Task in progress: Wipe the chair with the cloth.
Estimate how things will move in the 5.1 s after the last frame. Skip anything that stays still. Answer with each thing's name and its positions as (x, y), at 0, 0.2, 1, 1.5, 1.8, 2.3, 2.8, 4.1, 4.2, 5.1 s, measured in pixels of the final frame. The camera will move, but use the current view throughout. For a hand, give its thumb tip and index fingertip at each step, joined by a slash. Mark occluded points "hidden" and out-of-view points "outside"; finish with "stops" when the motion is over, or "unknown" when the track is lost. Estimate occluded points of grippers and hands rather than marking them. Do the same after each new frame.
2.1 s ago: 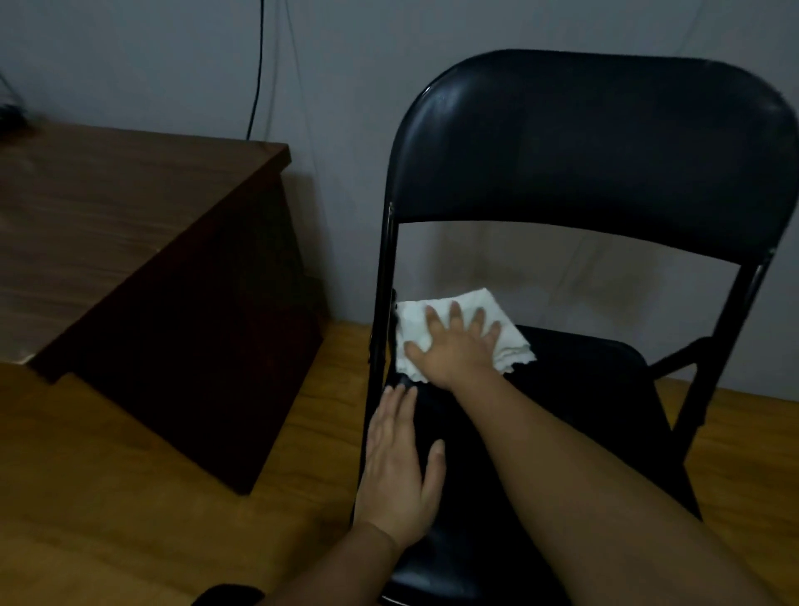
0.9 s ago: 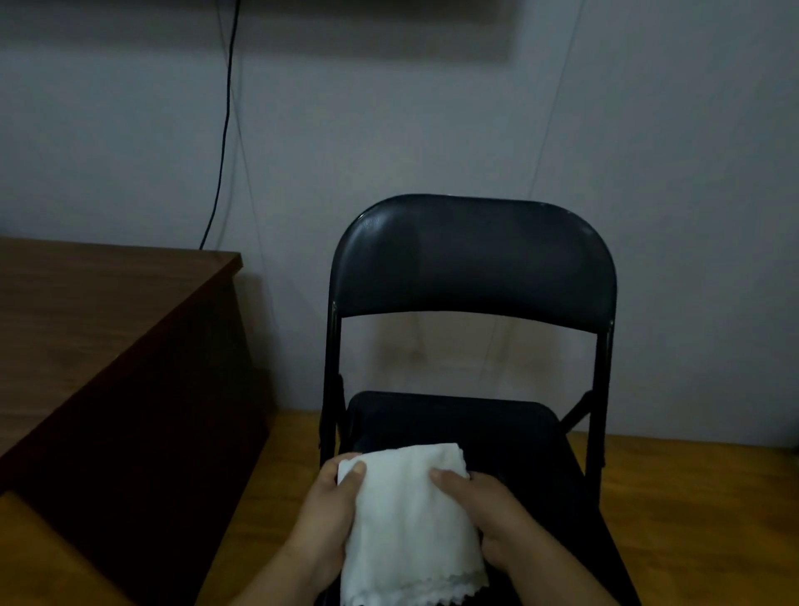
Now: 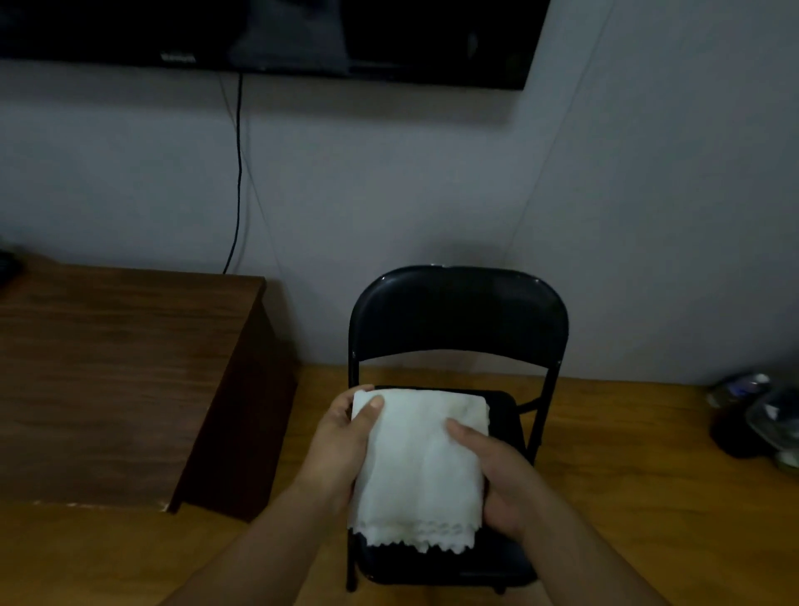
white folded cloth with scalloped edge: (418, 469) (426, 461) (502, 299) (485, 237) (471, 251) (429, 253) (436, 228) (417, 249) (426, 257) (527, 233)
left hand: (375, 397)/(375, 388) (375, 376)/(374, 368) (449, 270)/(438, 270) (400, 289)/(385, 279) (391, 288)/(384, 287) (374, 296)/(372, 287) (389, 295)/(368, 273) (353, 235)/(388, 245) (367, 230)/(403, 240) (544, 258)/(536, 238)
right hand: (440, 427)/(429, 434) (459, 410)/(448, 415) (512, 273)/(503, 289) (491, 246)/(487, 251) (448, 260)/(452, 264) (428, 243)/(426, 259) (447, 206)/(440, 225) (443, 234)/(425, 247) (451, 243)/(437, 257) (513, 234)/(504, 253)

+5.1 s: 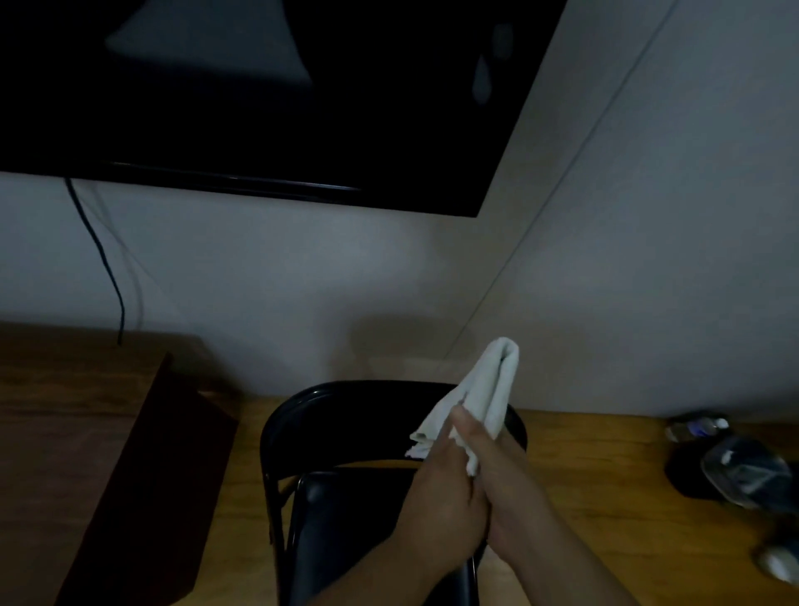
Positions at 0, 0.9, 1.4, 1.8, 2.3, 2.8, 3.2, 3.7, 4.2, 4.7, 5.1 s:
white folded cloth with scalloped edge: (477, 400) (380, 381) (325, 398) (476, 392) (303, 395) (356, 392) (532, 465) (408, 379) (276, 465) (390, 383) (354, 438)
left hand: (495, 452)/(489, 403) (320, 484)/(310, 439) (240, 484)/(228, 449) (242, 482)/(239, 450) (234, 491)/(223, 456) (257, 480)/(246, 446) (321, 463)/(309, 429) (266, 479)/(255, 445) (221, 478)/(243, 465) (247, 489)/(240, 448) (256, 490)/(250, 455)
right hand: (455, 413)/(446, 415) (380, 414)/(395, 362) (345, 434)/(336, 387) (476, 430)/(490, 388) (312, 432)/(290, 376) (380, 426)/(362, 371) (510, 485)/(512, 488) (394, 429)/(404, 368) (280, 522)/(262, 464) (364, 418)/(390, 380) (354, 476)/(347, 433)

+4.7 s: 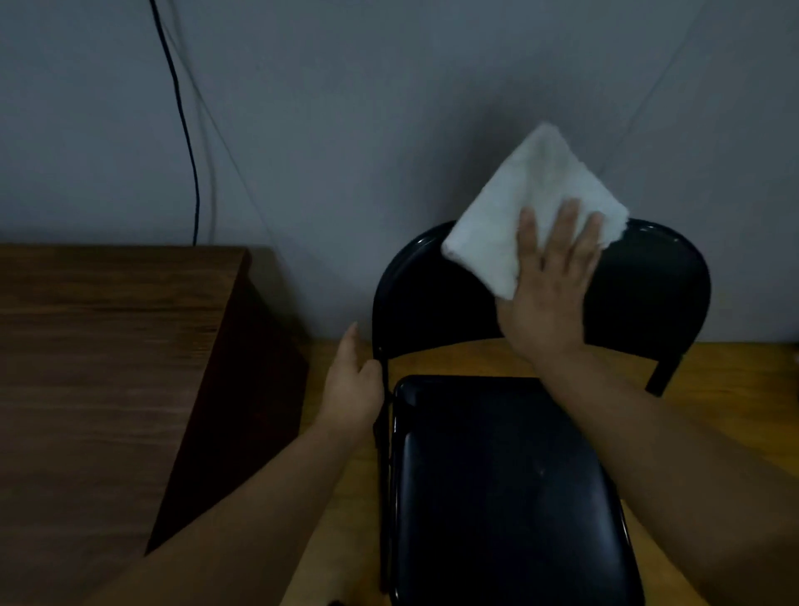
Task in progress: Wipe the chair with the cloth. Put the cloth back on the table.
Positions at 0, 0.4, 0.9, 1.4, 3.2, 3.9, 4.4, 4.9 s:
white folded cloth with scalloped edge: (534, 215) (481, 304) (681, 331) (506, 331) (595, 545) hidden hidden hidden
left hand: (364, 359)/(349, 319) (373, 364)/(357, 333) (420, 313)/(406, 258) (404, 309)/(393, 258) (467, 507)/(460, 460) unknown
right hand: (496, 272)/(536, 209) (481, 354)/(475, 295) (613, 374)/(687, 333) (493, 379)/(508, 321) unknown

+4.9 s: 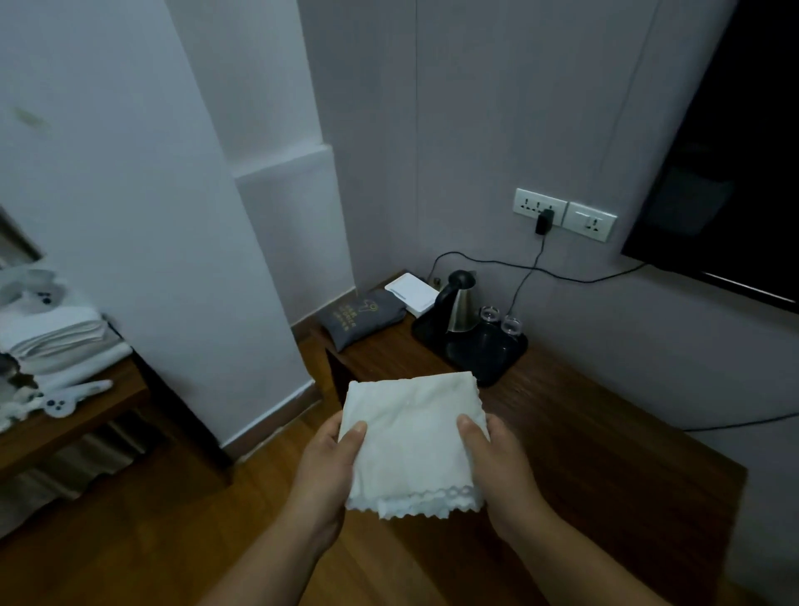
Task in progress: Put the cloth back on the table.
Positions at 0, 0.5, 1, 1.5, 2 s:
white folded cloth with scalloped edge: (413, 444) (350, 338) (374, 329) (395, 344) (397, 349)
left hand: (360, 420)/(367, 409) (326, 320)/(324, 312) (353, 313)/(363, 307) (379, 329)/(383, 325) (369, 363)/(378, 360)
right hand: (460, 414)/(456, 417) (387, 331)/(389, 337) (389, 342)/(394, 341) (408, 356)/(411, 356) (388, 366)/(401, 352)

